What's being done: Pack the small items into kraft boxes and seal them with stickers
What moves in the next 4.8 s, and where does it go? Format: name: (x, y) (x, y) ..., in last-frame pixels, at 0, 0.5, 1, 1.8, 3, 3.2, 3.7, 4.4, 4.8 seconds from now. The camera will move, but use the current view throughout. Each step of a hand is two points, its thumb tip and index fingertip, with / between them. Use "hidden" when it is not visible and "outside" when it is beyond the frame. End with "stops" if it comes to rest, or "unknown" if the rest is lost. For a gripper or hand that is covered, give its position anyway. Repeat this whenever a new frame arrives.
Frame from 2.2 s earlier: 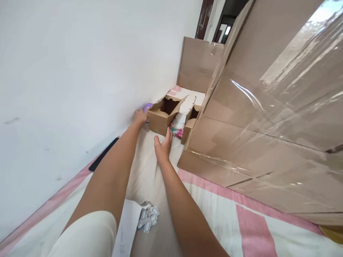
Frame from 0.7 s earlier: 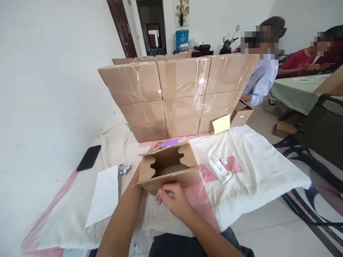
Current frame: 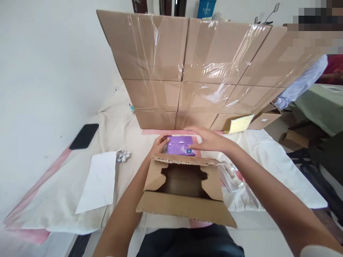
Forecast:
kraft cardboard box: (184, 187) (184, 187) (163, 183) (193, 176) (189, 183) (192, 177) (193, 171) (184, 171) (184, 171)
purple tissue pack: (180, 146) (181, 138) (194, 200) (183, 173) (187, 183) hidden hidden hidden hidden
left hand: (171, 139)/(171, 137) (169, 137)/(170, 134) (166, 138)/(174, 140) (177, 148)/(180, 150) (173, 159)/(178, 161) (172, 157)/(177, 162) (198, 192)/(207, 169) (216, 207)/(225, 181) (238, 190)/(236, 167)
right hand: (191, 149)/(186, 136) (186, 145)/(180, 120) (201, 200)/(176, 164) (195, 184)/(173, 166) (224, 188)/(234, 161) (216, 173)/(223, 155) (219, 176)/(222, 160) (245, 175)/(236, 182) (235, 176)/(240, 186)

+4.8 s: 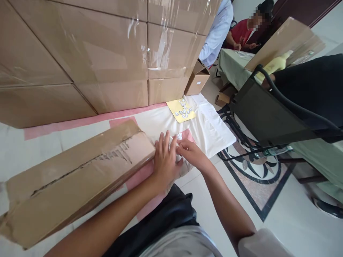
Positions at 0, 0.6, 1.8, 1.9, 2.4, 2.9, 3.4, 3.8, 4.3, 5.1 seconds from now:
left hand: (182, 158)/(176, 138) (181, 156)/(172, 136) (184, 157)/(173, 136) (183, 157)/(174, 136) (182, 156)/(175, 141) (183, 155)/(174, 140) (183, 156)/(175, 140) (182, 155)/(174, 140) (182, 156)/(174, 140) (188, 175)/(189, 168)
right hand: (175, 148)/(181, 155) (183, 152)/(185, 159) (185, 158)/(194, 170) (185, 159)/(193, 171) (185, 159)/(191, 170) (185, 158)/(193, 171) (185, 159)/(192, 172) (183, 159)/(189, 171) (183, 159)/(182, 167) (193, 180)/(198, 198)

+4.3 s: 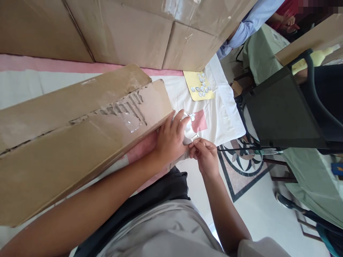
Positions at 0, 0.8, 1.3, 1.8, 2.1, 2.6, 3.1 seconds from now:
kraft cardboard box: (83, 139) (83, 139) (83, 139) (83, 139) (83, 139) (107, 120) (105, 122)
strip of clear tape: hidden (199, 163) (162, 181) (90, 215) (11, 178) (28, 129) (19, 124)
left hand: (193, 138)/(190, 118) (207, 161)/(208, 153) (159, 185)/(165, 184) unknown
right hand: (194, 141)/(192, 149) (205, 166)/(206, 183) (162, 181)/(169, 198) (167, 155)/(174, 170) (85, 157)/(93, 163) (57, 129)/(25, 106) (59, 127)/(31, 104)

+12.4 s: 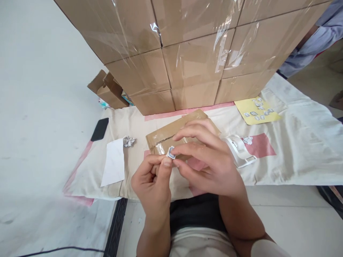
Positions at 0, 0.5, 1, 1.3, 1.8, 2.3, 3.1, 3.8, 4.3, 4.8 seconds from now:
small white sticker: (171, 153) (174, 154) (176, 155) (180, 153) (183, 155) (187, 152) (187, 151) (176, 149) (172, 142) (179, 147)
sticker backing paper: hidden hidden hidden hidden hidden (190, 146) (191, 142) (251, 122) hidden hidden
left hand: (168, 156)/(170, 165) (171, 156)/(173, 162) (174, 157)/(176, 162) (178, 157)/(179, 164) (180, 157)/(181, 164) (182, 157)/(183, 165) (181, 156)/(184, 163) (172, 151)/(172, 156) (170, 145)/(169, 149) (178, 149)/(178, 153)
right hand: (178, 158)/(173, 159) (178, 154)/(178, 160) (183, 161)/(179, 161) (187, 159)/(187, 165) (189, 154)/(193, 160) (192, 145)/(196, 151) (195, 142)/(198, 147) (255, 122)/(253, 122) (252, 108)/(247, 109) (255, 100)/(250, 91)

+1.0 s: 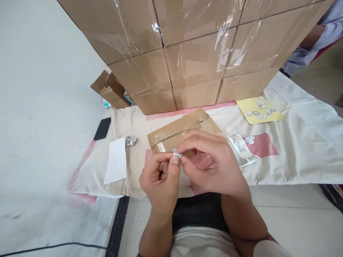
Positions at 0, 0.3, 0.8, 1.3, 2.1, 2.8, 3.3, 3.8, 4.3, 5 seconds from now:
small white sticker: (177, 153) (181, 152) (184, 154) (188, 151) (188, 149) (177, 148) (173, 141) (180, 146) (215, 146) (234, 121)
sticker backing paper: hidden hidden hidden (191, 145) (192, 141) (252, 121) hidden hidden hidden hidden
left hand: (174, 155)/(177, 161) (179, 156)/(180, 163) (180, 156)/(182, 163) (182, 156)/(184, 164) (182, 155)/(185, 161) (173, 150)/(173, 155) (171, 143)/(170, 148) (179, 148)/(179, 152) (206, 153)/(212, 151) (189, 138)/(188, 134)
right hand: (184, 159)/(180, 159) (188, 157)/(188, 163) (190, 152)/(193, 158) (193, 143)/(196, 150) (195, 140)/(198, 145) (257, 122)/(254, 121) (254, 108)/(249, 108) (257, 99)/(252, 90) (223, 154)/(217, 147) (232, 125)/(236, 124)

